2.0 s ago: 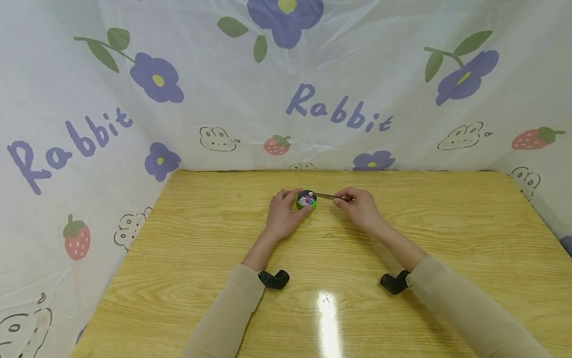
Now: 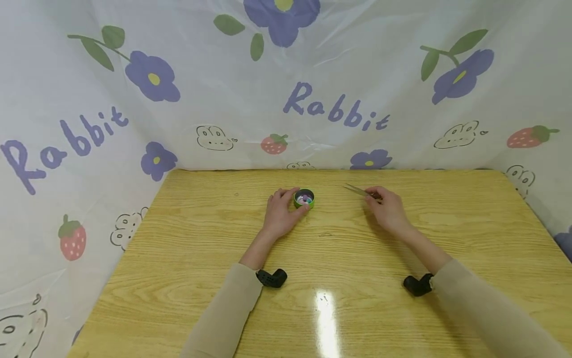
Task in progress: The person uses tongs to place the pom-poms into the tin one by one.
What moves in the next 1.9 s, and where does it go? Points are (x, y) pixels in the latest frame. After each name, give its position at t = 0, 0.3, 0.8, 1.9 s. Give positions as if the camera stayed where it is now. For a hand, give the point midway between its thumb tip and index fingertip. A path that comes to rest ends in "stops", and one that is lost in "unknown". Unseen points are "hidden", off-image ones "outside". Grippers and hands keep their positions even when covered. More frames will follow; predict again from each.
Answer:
metal tweezer tongs: (364, 193) (372, 194) (375, 196) (376, 203)
right hand: (356, 194) (365, 196) (368, 199) (372, 207)

